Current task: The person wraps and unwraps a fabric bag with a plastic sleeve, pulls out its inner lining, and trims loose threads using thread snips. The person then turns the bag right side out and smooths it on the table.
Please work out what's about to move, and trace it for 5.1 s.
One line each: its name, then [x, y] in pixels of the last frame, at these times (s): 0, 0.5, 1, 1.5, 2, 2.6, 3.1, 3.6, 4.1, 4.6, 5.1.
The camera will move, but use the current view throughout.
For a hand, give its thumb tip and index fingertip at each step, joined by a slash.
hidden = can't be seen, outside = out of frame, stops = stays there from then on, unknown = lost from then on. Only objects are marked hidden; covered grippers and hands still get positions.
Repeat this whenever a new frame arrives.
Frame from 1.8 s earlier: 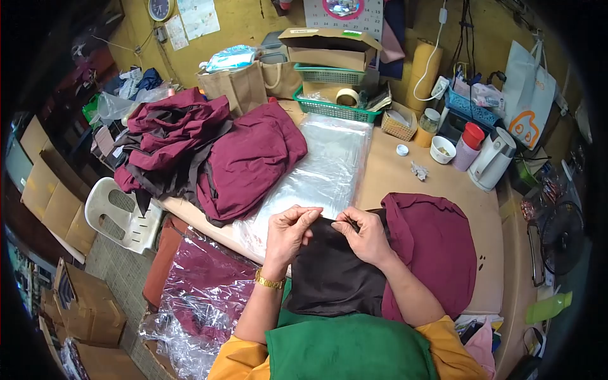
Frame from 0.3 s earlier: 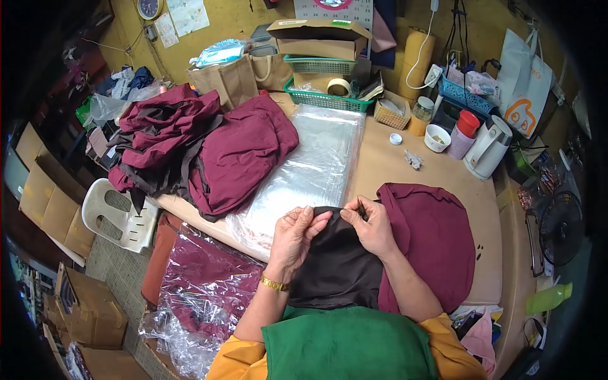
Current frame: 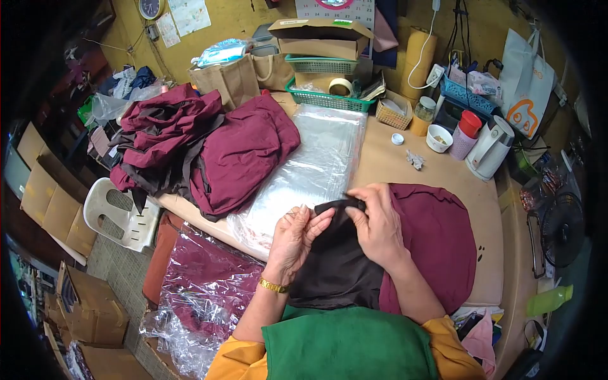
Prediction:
black thread snips: [350, 200] [330, 210] [328, 212] [358, 207] [351, 219] [360, 198] [346, 222] [343, 213] [367, 198] [362, 204] [336, 208]
left hand: [304, 206]/[312, 214] [310, 207]/[317, 213] [309, 205]/[319, 213] [250, 205]/[264, 209] [322, 213]/[323, 209] [327, 225]/[328, 222] [319, 222]/[322, 219] [322, 225]/[324, 224] [301, 203]/[294, 192] [312, 205]/[317, 212] [311, 204]/[318, 211]
right hand: [349, 208]/[356, 200] [338, 219]/[341, 218] [337, 220]/[343, 221] [338, 210]/[348, 210] [334, 221]/[343, 217] [340, 204]/[341, 207] [335, 227]/[339, 217] [338, 221]/[341, 216] [348, 201]/[354, 203] [339, 208]/[347, 201] [341, 215]/[346, 211]

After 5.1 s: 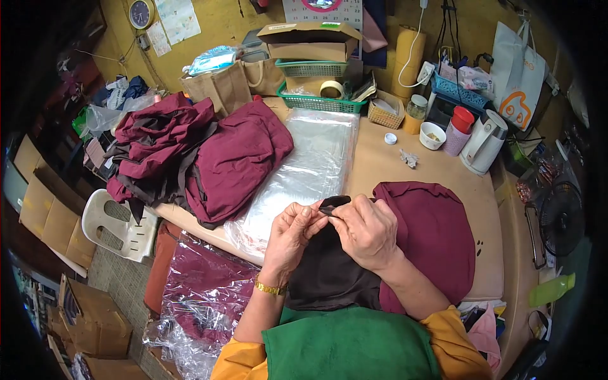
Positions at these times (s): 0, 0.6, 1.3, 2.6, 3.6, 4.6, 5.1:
maroon fabric bag with dark lining: [397, 247] [382, 244] [386, 227] [379, 227] [375, 230] [375, 230] [378, 216]
black thread snips: [330, 211] [345, 212] [335, 204] [341, 199] [306, 223] [303, 235] [344, 194]
left hand: [305, 208]/[313, 214] [308, 215]/[291, 204] [305, 208]/[297, 211] [306, 241]/[300, 248] [289, 230]/[285, 232] [290, 233]/[287, 243] [317, 243]/[306, 238]
right hand: [335, 218]/[340, 214] [339, 216]/[343, 206] [331, 204]/[332, 202] [326, 203]/[336, 189] [308, 231]/[310, 216] [307, 240]/[306, 228] [334, 192]/[343, 186]

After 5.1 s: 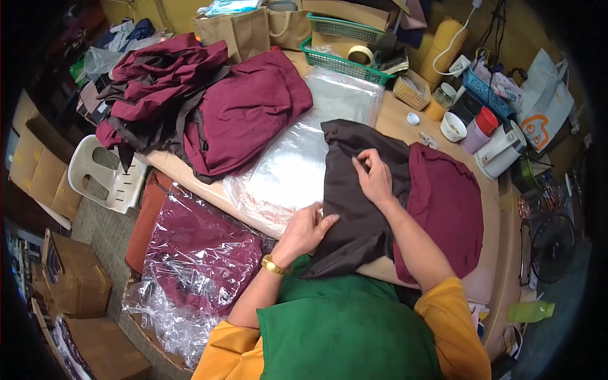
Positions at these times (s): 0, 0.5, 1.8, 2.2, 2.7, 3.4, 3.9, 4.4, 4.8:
black thread snips: [365, 165] [366, 157] [328, 198] [329, 199] [344, 193] [321, 229] [319, 218] [312, 227] [340, 209]
left hand: [331, 215]/[317, 207] [302, 215]/[295, 228] [288, 209]/[300, 222] [286, 207]/[298, 220] [293, 218]/[295, 227] [295, 231]/[288, 229] [296, 230]/[288, 230] [294, 226]/[289, 229] [298, 235]/[289, 238]
right hand: [355, 161]/[364, 157] [358, 156]/[365, 151] [332, 208]/[330, 196] [332, 206]/[331, 197] [338, 194]/[340, 185] [320, 235]/[323, 223] [318, 221]/[324, 211] [314, 233]/[318, 224] [330, 211]/[339, 196]

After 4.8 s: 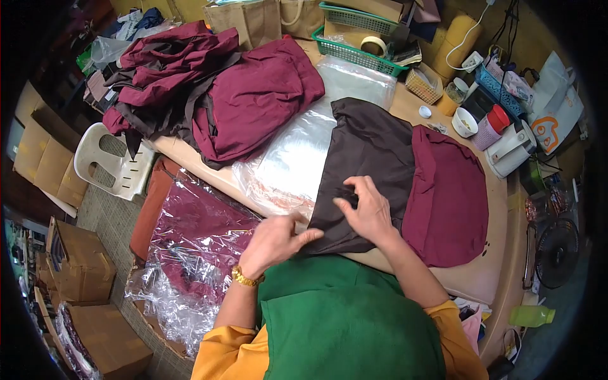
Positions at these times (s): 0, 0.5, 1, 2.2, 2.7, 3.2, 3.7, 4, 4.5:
maroon fabric bag with dark lining: [407, 185] [419, 171] [422, 174] [425, 174] [425, 174] [425, 174] [423, 172] stops
black thread snips: [351, 199] [375, 172] [360, 221] [344, 218] [345, 222] [360, 203] [363, 193] [360, 196] [346, 211]
left hand: [307, 223]/[298, 226] [287, 203]/[280, 188] [321, 216]/[317, 221] [320, 217]/[328, 224] [319, 217]/[324, 225] [299, 208]/[302, 219] [322, 221]/[322, 225] [314, 211]/[320, 219] [317, 214]/[321, 224]
right hand: [340, 200]/[350, 185] [364, 170]/[375, 164] [348, 222]/[356, 214] [346, 225]/[358, 219] [347, 226]/[359, 222] [353, 205]/[357, 183] [352, 193]/[358, 188] [350, 193]/[356, 190] [348, 218]/[354, 205]

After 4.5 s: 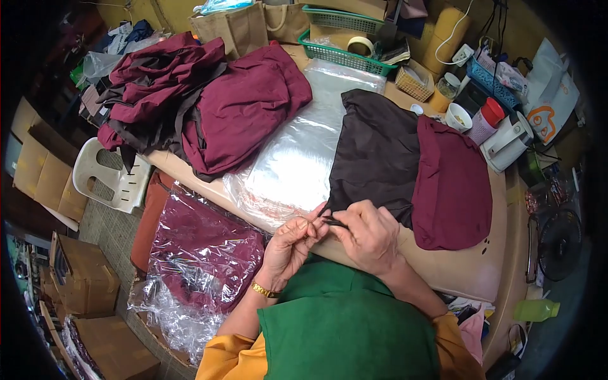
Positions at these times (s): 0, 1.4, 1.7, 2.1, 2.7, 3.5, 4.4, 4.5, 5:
maroon fabric bag with dark lining: [415, 173] [423, 185] [421, 184] [421, 182] [415, 187] [384, 192] [334, 157] [340, 163] [336, 175]
black thread snips: [333, 220] [429, 223] [460, 213] [459, 219] [457, 226] hidden [457, 171] [452, 178] [453, 187]
left hand: [305, 224]/[309, 233] [413, 241]/[412, 236] [360, 280]/[353, 278] [341, 294]/[336, 288] [291, 196]/[286, 204] [293, 241]/[287, 255] [377, 301]/[376, 288] [381, 296]/[381, 286] [303, 238]/[299, 230]
right hand: [336, 227]/[341, 214] [426, 219]/[436, 216] [447, 209]/[447, 213] [362, 234]/[364, 216] [444, 221]/[444, 223] [336, 155]/[355, 133] [445, 170]/[450, 166] [446, 181]/[456, 172] [417, 191]/[424, 184]

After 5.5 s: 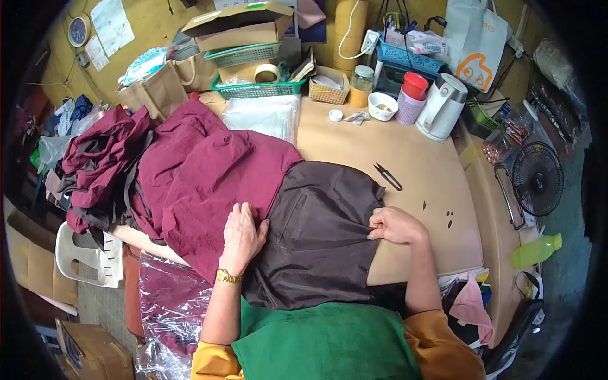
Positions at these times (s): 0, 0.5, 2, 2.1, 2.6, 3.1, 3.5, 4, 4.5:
maroon fabric bag with dark lining: [273, 211] [258, 218] [255, 229] [256, 226] [266, 236] [283, 215] [265, 198] [293, 188] [274, 151]
left hand: [263, 222]/[251, 210] [263, 216]/[262, 213] [309, 267]/[277, 268] [316, 276]/[284, 275] [265, 251]/[254, 265] [334, 309]/[317, 310] [255, 198]/[235, 215] [347, 269]/[333, 269] [276, 273]/[281, 254]
right hand: [370, 240]/[375, 231] [333, 249]/[320, 237] [282, 215]/[270, 209] [282, 219]/[271, 214] [278, 217]/[270, 213] [276, 199]/[272, 192] [302, 255]/[296, 231] [297, 167]/[297, 159] [292, 142]/[290, 132]

